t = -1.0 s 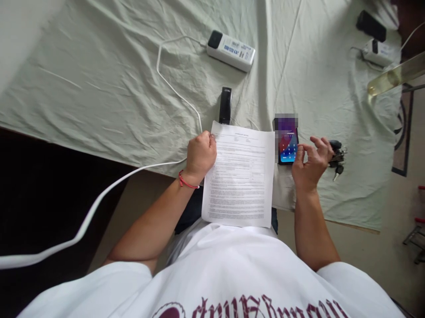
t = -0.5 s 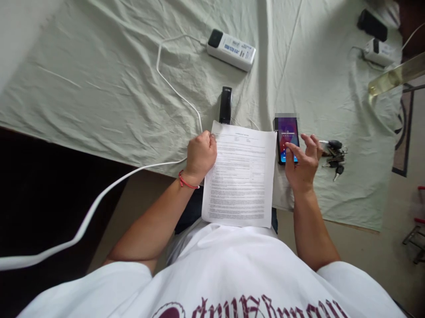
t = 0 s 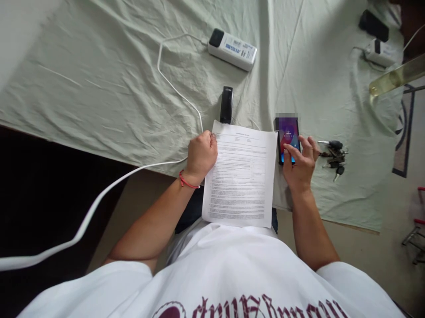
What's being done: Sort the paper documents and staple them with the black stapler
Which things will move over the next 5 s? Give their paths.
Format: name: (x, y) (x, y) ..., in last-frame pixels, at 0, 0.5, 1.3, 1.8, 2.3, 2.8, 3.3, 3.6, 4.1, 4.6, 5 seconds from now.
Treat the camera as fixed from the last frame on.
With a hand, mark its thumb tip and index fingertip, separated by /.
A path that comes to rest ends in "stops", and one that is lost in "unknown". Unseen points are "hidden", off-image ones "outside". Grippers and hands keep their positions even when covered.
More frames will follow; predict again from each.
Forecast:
stack of printed white paper documents: (240, 176) (241, 176) (240, 177) (240, 177) (239, 177) (241, 176) (240, 178) (239, 177) (237, 178) (231, 177) (233, 174)
left hand: (212, 135)/(213, 145) (212, 134)/(213, 145) (212, 134)/(214, 145) (212, 134)/(215, 144) (213, 132)/(213, 145) (215, 131)/(217, 144) (216, 131)/(218, 143) (215, 132)/(217, 144) (213, 139)/(212, 151) (197, 142)/(196, 154) (200, 139)/(201, 149)
right hand: (287, 151)/(283, 147) (287, 150)/(284, 146) (265, 153)/(256, 149) (232, 146)/(226, 137) (235, 138)/(229, 129) (236, 123)/(221, 108) (233, 132)/(219, 113) (232, 132)/(219, 113) (238, 129)/(224, 116) (264, 150)/(268, 132) (261, 143)/(256, 141)

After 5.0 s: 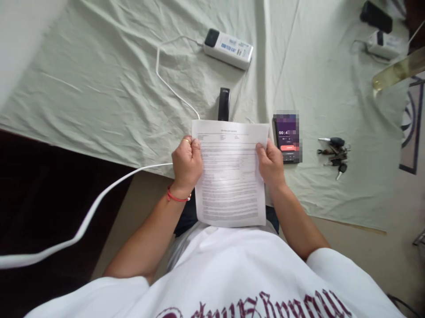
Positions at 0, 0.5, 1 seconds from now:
stack of printed white paper documents: (230, 174) (233, 169) (227, 162)
left hand: (197, 139)/(197, 149) (209, 152)/(212, 156) (195, 148)/(201, 145)
right hand: (258, 142)/(253, 140) (266, 141)/(257, 141) (263, 141)/(258, 151)

